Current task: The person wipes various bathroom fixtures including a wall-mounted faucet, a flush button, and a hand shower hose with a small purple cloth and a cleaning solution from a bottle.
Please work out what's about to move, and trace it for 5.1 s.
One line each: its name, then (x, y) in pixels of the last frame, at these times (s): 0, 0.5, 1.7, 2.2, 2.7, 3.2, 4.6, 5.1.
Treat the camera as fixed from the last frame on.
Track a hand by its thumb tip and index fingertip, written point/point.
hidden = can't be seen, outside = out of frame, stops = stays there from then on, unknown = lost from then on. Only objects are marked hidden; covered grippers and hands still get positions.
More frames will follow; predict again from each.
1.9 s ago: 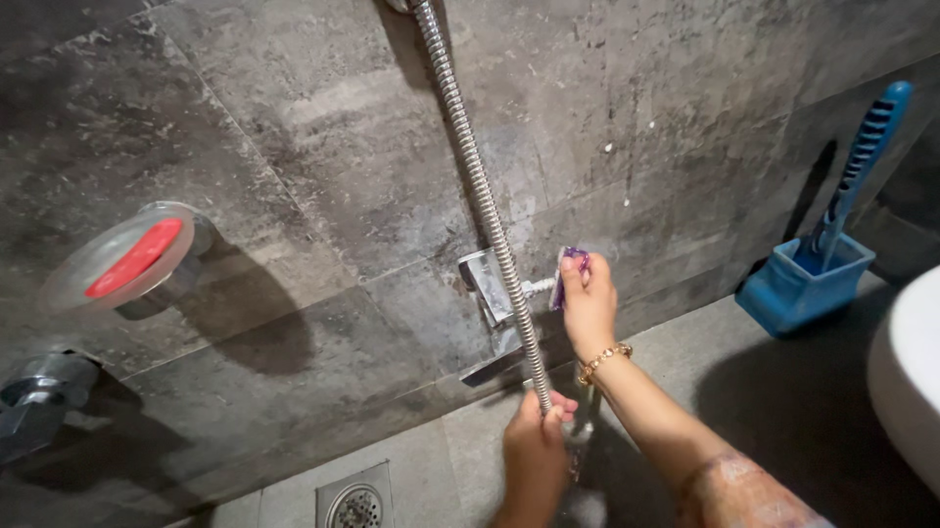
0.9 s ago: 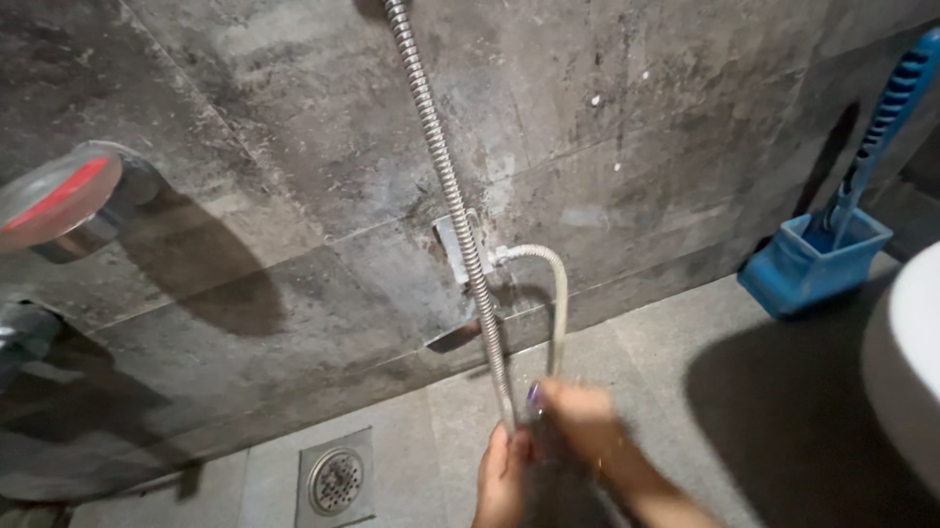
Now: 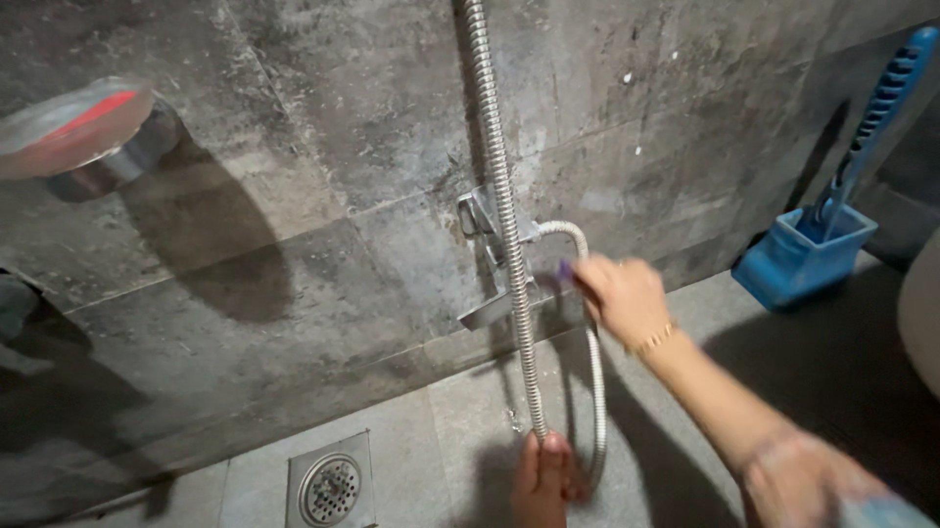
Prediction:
small purple scrub brush: (568, 273) (599, 250) (470, 212) (485, 64) (513, 358) (538, 444) (551, 384) (569, 302)
flexible metal shower hose: (519, 286) (523, 289) (579, 302) (574, 299) (570, 296) (565, 293) (582, 306) (616, 261)
left hand: (554, 439)/(567, 455) (533, 447)/(553, 463) (580, 465)/(583, 449) unknown
right hand: (585, 293)/(577, 280) (599, 259)/(602, 248) (503, 249)/(484, 229) (500, 68)/(507, 63) (534, 369)/(526, 352) (540, 443)/(546, 423) (569, 410)/(567, 394) (590, 330)/(588, 326)

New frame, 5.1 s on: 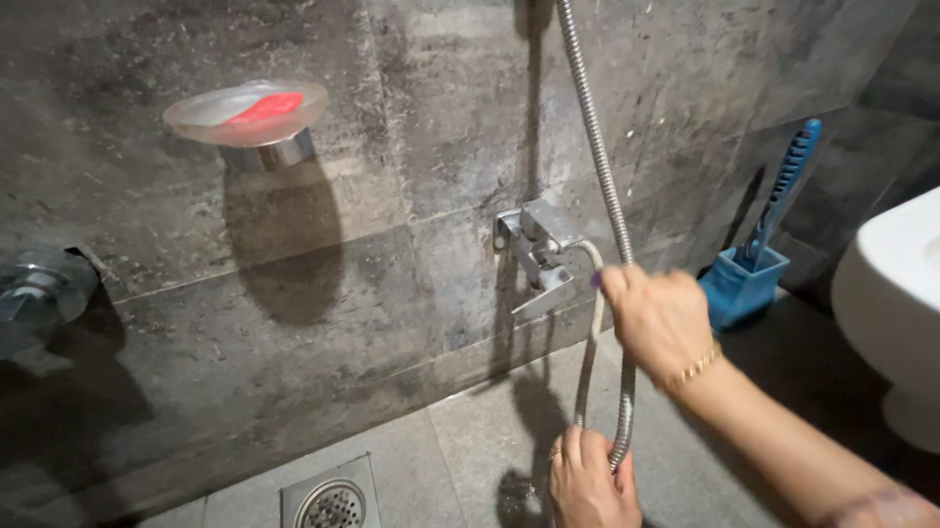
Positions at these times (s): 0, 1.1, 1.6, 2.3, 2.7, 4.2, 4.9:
small purple scrub brush: (598, 280) (632, 417) (585, 444) (576, 376) hidden (613, 217) (592, 345)
flexible metal shower hose: (624, 252) (610, 279) (601, 278) (596, 272) (560, 270) (574, 268) (566, 274)
left hand: (627, 460)/(606, 450) (590, 420)/(609, 411) (561, 416)/(562, 409) (548, 429)/(571, 440) (537, 424)/(558, 429) (546, 436)/(569, 443) (546, 415)/(560, 408)
right hand: (616, 302)/(615, 299) (626, 427)/(629, 424) (581, 424)/(581, 428) (581, 379)/(580, 375) (562, 417)/(553, 399) (607, 226)/(619, 223) (588, 349)/(592, 347)

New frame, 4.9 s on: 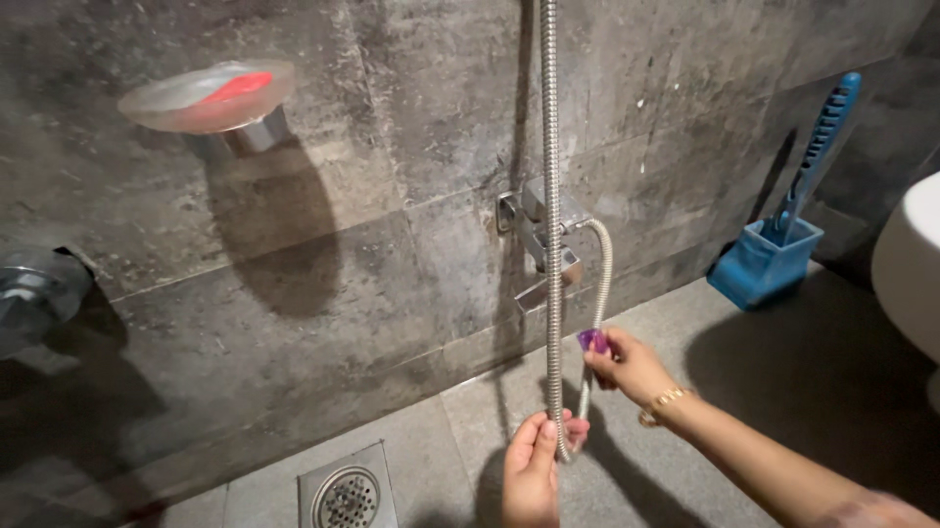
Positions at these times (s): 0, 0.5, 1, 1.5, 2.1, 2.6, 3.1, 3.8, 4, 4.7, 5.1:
small purple scrub brush: (593, 342) (573, 378) (581, 356) (578, 390) (597, 292) (545, 303) (589, 272) (511, 286) (489, 290) (438, 273) (504, 241)
flexible metal shower hose: (554, 286) (539, 283) (539, 283) (539, 283) (546, 243) (534, 232) stops
left hand: (547, 421)/(562, 412) (589, 434)/(609, 458) (566, 432)/(584, 459) (520, 395)/(514, 386) (518, 340)/(517, 318) (520, 343)/(511, 309) (519, 347)/(506, 304) (518, 344)/(507, 309) (504, 320)/(506, 299) (458, 267)/(461, 272) (508, 248)/(500, 238)
right hand: (589, 347)/(594, 344) (592, 479)/(557, 419) (587, 471)/(571, 402) (573, 390)/(578, 366) (588, 309)/(595, 307) (554, 311)/(561, 309) (568, 286)/(574, 284) (563, 276)/(567, 279) (511, 298)/(507, 283) (475, 341)/(445, 305) (620, 264)/(591, 256)

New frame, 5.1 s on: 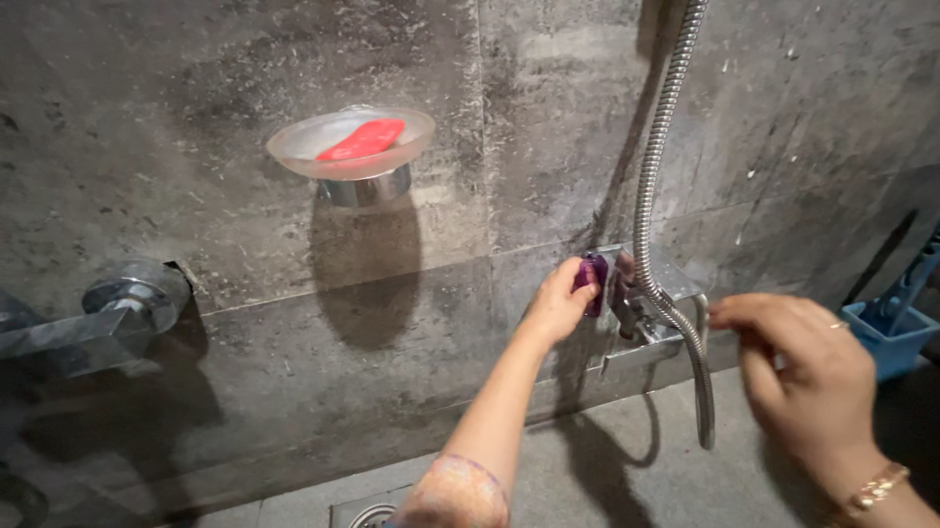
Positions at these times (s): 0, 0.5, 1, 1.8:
small purple scrub brush: (592, 282) (601, 277) (596, 283) (598, 244)
left hand: (595, 289)/(588, 279) (609, 292)/(602, 278) (609, 293)/(610, 296) (603, 263)/(600, 257)
right hand: (744, 331)/(715, 318) (739, 337)/(713, 330) (734, 336)/(712, 328) (718, 352)/(703, 345)

